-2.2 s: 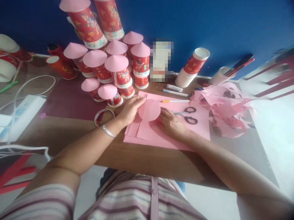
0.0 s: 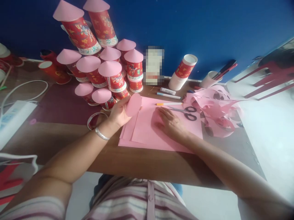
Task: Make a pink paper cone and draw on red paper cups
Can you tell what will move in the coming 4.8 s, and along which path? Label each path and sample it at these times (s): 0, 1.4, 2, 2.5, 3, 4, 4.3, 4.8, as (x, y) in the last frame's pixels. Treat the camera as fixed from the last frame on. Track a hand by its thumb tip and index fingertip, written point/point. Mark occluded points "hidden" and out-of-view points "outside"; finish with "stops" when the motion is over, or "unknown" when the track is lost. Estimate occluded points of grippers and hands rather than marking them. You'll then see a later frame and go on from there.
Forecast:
pink paper circle (cone): (134, 105) (128, 104) (143, 112) (149, 119) (151, 121) (149, 123) stops
white glue stick: (169, 91) (169, 91) (169, 91) (169, 91) (169, 91) (163, 98) (161, 100) (155, 110)
small pink glue cap: (162, 89) (162, 89) (162, 89) (162, 89) (162, 89) (157, 96) (155, 99) (146, 110)
left hand: (132, 96)/(132, 97) (128, 92)/(128, 95) (140, 100)/(138, 105) (149, 113)/(148, 106) (150, 119)/(151, 116) (148, 126)/(152, 116) (148, 115)/(147, 105) (150, 115)/(150, 107)
right hand: (156, 121)/(154, 110) (146, 134)/(140, 133) (162, 111)/(159, 113) (156, 118)/(155, 109) (163, 116)/(160, 114) unknown

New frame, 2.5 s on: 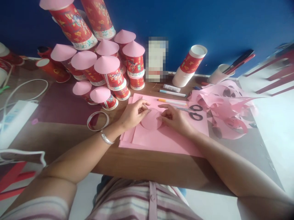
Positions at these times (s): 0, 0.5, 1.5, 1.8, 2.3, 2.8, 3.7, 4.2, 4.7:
white glue stick: (172, 89) (172, 89) (166, 97) (164, 99) (157, 110) (166, 99) (161, 101) stops
small pink glue cap: (165, 86) (165, 86) (160, 95) (158, 97) (148, 110) (149, 102) hidden hidden hidden
left hand: (151, 113)/(150, 105) (152, 119)/(153, 116) (150, 127)/(154, 116) (150, 115)/(149, 104) (152, 115)/(152, 106) (150, 105)/(151, 102) (160, 103)/(158, 100) stops
right hand: (159, 118)/(157, 108) (166, 115)/(163, 113) unknown

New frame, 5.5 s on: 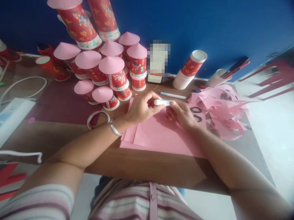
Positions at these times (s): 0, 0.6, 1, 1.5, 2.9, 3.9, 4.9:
white glue stick: (163, 103) (176, 99) (159, 117) (154, 118) (156, 115) (153, 113) (159, 109)
left hand: (162, 105)/(159, 103) (152, 116)/(152, 114) (148, 135)/(146, 133) stops
right hand: (172, 101)/(172, 111) (179, 97)/(178, 97) (157, 118)/(155, 113) (152, 120)/(149, 117) (156, 117)/(156, 118) (151, 115)/(152, 116) (153, 113)/(154, 112)

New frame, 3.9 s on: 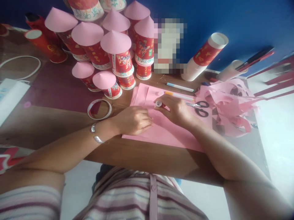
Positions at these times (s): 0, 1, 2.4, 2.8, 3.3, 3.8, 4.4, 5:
white glue stick: (158, 105) (166, 100) (173, 95) (175, 90) (179, 89) (175, 89) (175, 92) (183, 82)
left hand: (151, 125)/(150, 126) (151, 125)/(149, 125) (152, 125)/(150, 126) (161, 111)/(158, 99) (175, 93)/(172, 89) (171, 93)/(168, 90) (172, 95)/(169, 92) (160, 95)/(162, 92)
right hand: (156, 106)/(157, 107) (159, 104)/(160, 103) (169, 95)/(171, 93) (184, 88)/(178, 89) (190, 84)/(182, 88) (184, 89)/(178, 88) (183, 92)/(177, 91) (191, 84)/(190, 84)

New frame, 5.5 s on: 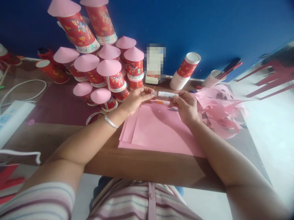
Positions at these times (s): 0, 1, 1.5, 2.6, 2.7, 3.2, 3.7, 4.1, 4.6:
pink paper circle (cone): (150, 123) (150, 123) (150, 120) (150, 121) (149, 119) (153, 103) (154, 107) (154, 109) (154, 110)
left hand: (156, 95)/(153, 93) (153, 103)/(152, 94) (143, 124)/(146, 115) (145, 121)/(147, 114) (147, 120)/(148, 113) (152, 98)/(148, 103) (155, 104)/(149, 108) (158, 104)/(151, 109) (159, 105)/(154, 109)
right hand: (174, 96)/(174, 95) (170, 99)/(167, 96) (155, 123)/(157, 113) (160, 123)/(159, 119) (159, 120)/(158, 114) (162, 106)/(164, 108) (159, 108)/(163, 110) (159, 107)/(164, 109) (159, 108)/(162, 102)

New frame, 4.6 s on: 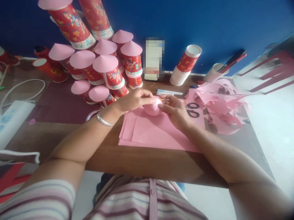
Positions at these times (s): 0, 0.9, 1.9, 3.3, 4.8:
pink paper circle (cone): (153, 106) (155, 106) (155, 106) (156, 100) (155, 101)
left hand: (158, 101)/(153, 106) (157, 111)/(154, 111) (159, 100)/(156, 104) (160, 107)/(158, 95) (158, 95)/(154, 92)
right hand: (158, 104)/(161, 98) (156, 106)/(161, 98) (160, 103)/(164, 96) (159, 104)/(161, 106) (158, 106)/(158, 105)

